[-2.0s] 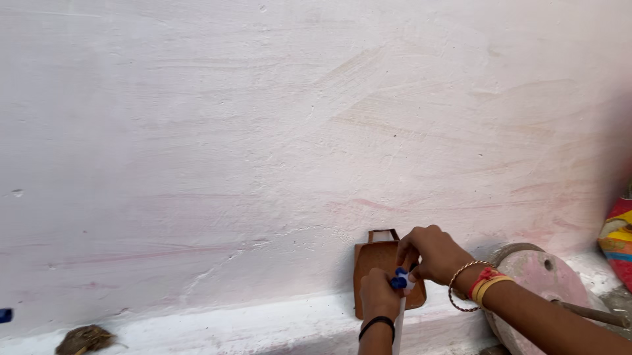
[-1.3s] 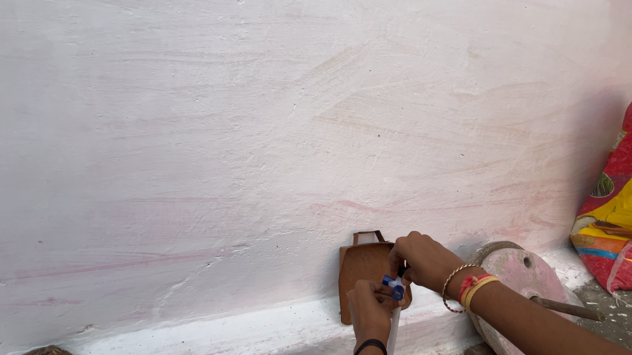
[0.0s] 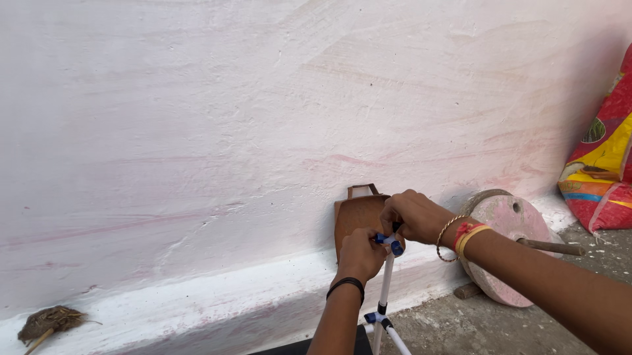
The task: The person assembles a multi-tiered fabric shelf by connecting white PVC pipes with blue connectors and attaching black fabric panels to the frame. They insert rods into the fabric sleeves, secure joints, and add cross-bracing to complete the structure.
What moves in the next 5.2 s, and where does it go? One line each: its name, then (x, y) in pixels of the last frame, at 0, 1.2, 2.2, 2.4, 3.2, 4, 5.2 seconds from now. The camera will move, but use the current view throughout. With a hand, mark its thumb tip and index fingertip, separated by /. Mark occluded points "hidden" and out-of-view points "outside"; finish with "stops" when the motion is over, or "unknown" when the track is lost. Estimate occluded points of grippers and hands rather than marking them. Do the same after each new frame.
white pipe frame with blue connectors: (385, 291) (380, 280) (382, 281) (376, 281) (373, 282) hidden hidden
black fabric shelf with rods: (306, 348) outside outside outside outside hidden outside
left hand: (387, 250)/(382, 242) (370, 332)/(352, 320) (362, 322)/(357, 321) (359, 322)/(352, 315) (344, 319)/(336, 316) (309, 251)/(297, 248) unknown
right hand: (401, 235)/(393, 238) (387, 289)/(414, 278) (379, 311)/(370, 309) (374, 313)/(367, 310) (373, 315)/(380, 310) (370, 210)/(386, 219) unknown

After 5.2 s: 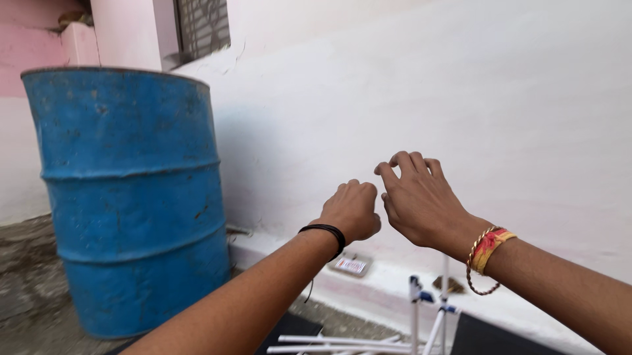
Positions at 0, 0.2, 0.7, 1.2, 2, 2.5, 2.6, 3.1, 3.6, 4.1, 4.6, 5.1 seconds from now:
black fabric panel: (294, 330) (294, 330) outside outside (176, 319) (88, 265) (103, 296) outside outside outside stops
long white rod: hidden outside outside outside outside outside outside outside outside (270, 302) (282, 297) outside
left hand: (370, 219)/(367, 209) (301, 299)/(301, 288) outside outside (155, 284)/(154, 231) (89, 175)/(110, 160) (98, 250)/(122, 228) outside outside outside (233, 299)/(247, 293) outside
right hand: (390, 196)/(384, 174) (340, 284)/(329, 263) outside outside (235, 203)/(236, 193) (232, 193)/(232, 193) (236, 228)/(233, 228) outside outside (240, 319)/(229, 307) (195, 272)/(209, 264) outside

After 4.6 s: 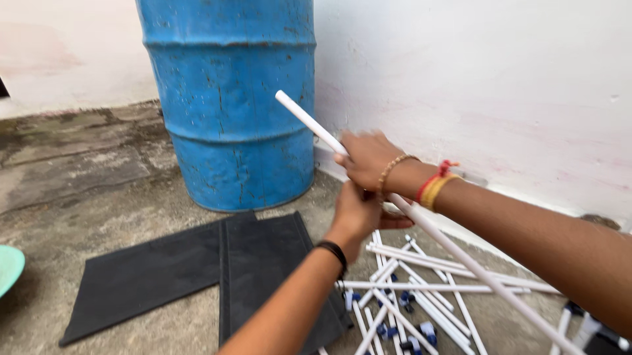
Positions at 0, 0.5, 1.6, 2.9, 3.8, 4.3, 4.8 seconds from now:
black fabric panel: (269, 271) (269, 271) (274, 287) (274, 281) (277, 275) (272, 272) (272, 272)
long white rod: (395, 199) (403, 298) (384, 340) outside outside (377, 352) (375, 347)
left hand: (383, 185)/(393, 182) (363, 295)/(359, 300) (330, 332)/(335, 323) (328, 311)/(338, 299) (332, 330)/(333, 298) (329, 329)/(333, 301) (320, 312)/(329, 297)
right hand: (335, 156)/(346, 150) (380, 298)/(380, 267) outside/(363, 341) outside outside outside outside

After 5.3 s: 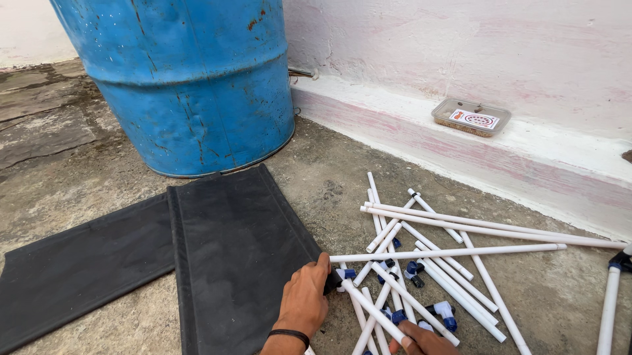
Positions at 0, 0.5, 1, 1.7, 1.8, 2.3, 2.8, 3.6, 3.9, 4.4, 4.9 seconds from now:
black fabric panel: (239, 258) (239, 255) (249, 257) (256, 267) (287, 261) (304, 257) (329, 236) (354, 128) (330, 114) (293, 135) (299, 224)
long white rod: (400, 337) (395, 332) (391, 331) (412, 332) (415, 334) (435, 309) (442, 275) (356, 124) (334, 104) (307, 130) (283, 216)
long white rod: (447, 252) (447, 252) (447, 252) (447, 252) (447, 252) (447, 252) (447, 252) (447, 252) (447, 252) (447, 252) (475, 245)
left hand: (313, 294)/(325, 271) (318, 293)/(329, 269) (332, 284)/(340, 259) (350, 269)/(355, 259) (370, 269)/(373, 262) (381, 262)/(387, 247) (384, 237)/(388, 231) (407, 179)/(419, 166) (384, 176)/(388, 170) (363, 211)/(368, 201) (318, 261)/(332, 257)
right hand: (402, 333)/(397, 346) (393, 330)/(391, 339) (363, 289)/(359, 303) (413, 323)/(406, 352) (398, 303)/(387, 323) (442, 315)/(427, 338) (455, 312)/(457, 349) (412, 186)/(411, 208) (387, 172)/(389, 196) (380, 204)/(382, 189) (434, 268)/(408, 243)

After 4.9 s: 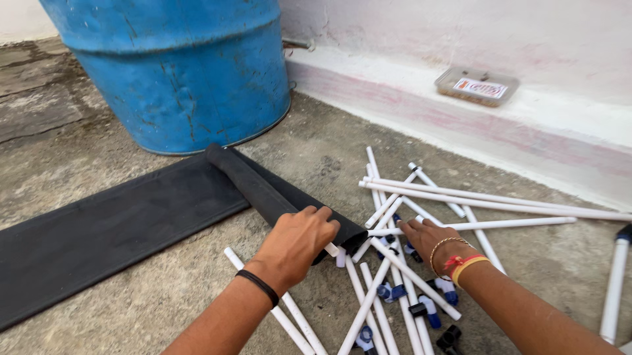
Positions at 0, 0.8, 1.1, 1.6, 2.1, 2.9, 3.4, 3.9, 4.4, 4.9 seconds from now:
black fabric panel: (276, 202) (278, 216) (278, 216) (278, 216) (278, 216) (254, 225) hidden outside (236, 192) (301, 205)
long white rod: (267, 195) (280, 215) (280, 215) (280, 215) (280, 215) (260, 219) (184, 46) (374, 87) (348, 166) (376, 183)
long white rod: (472, 226) (498, 125) (504, 119) (509, 161) (414, 265) (381, 281) (342, 130) (485, 187) (416, 224) (483, 204)
left hand: (306, 241)/(320, 237) (378, 210)/(351, 174) outside (297, 15)/(297, 27) (331, 239)/(328, 243) (313, 299)/(297, 273) (276, 169)/(202, 103) (182, 195)/(198, 157) (208, 238)/(211, 240) (277, 261)/(277, 244)
right hand: (430, 250)/(404, 224) (477, 141)/(480, 123) (449, 122)/(442, 116) (342, 92)/(338, 120) (355, 241)/(359, 247) (324, 261)/(343, 263) (274, 76)/(293, 100) (417, 135)/(428, 164) (380, 234)/(362, 198) (442, 184)/(447, 175)

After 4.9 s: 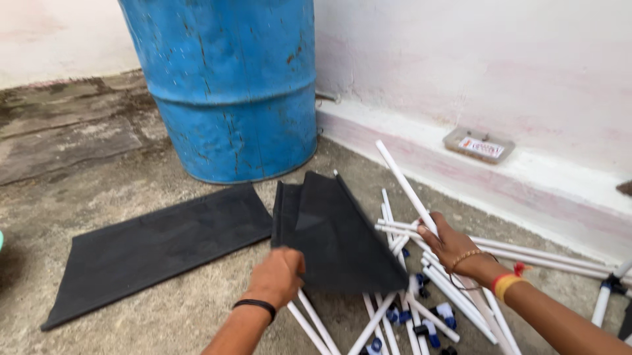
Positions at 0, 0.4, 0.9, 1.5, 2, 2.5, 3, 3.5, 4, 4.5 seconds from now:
black fabric panel: (328, 235) (303, 284) (303, 284) (280, 282) (271, 276) (264, 280) (249, 284) (249, 286) (257, 284) (264, 290)
long white rod: (371, 225) (358, 239) stops
long white rod: (444, 247) (424, 252) (397, 301) outside outside outside outside outside outside outside
left hand: (298, 276)/(298, 264) (333, 166)/(316, 158) (294, 254)/(296, 257) (271, 345)/(266, 315) (263, 345)/(258, 322) (253, 339)/(256, 335) (250, 336)/(253, 332) (249, 341)/(254, 328) (259, 335)/(257, 318) (280, 332)/(279, 316)
right hand: (418, 230)/(423, 224) (368, 232)/(357, 219) (344, 274)/(340, 287) (301, 353)/(287, 341) outside/(281, 348) outside/(273, 349) outside/(269, 351) outside/(274, 353) (280, 342)/(280, 353) (290, 323)/(289, 340)

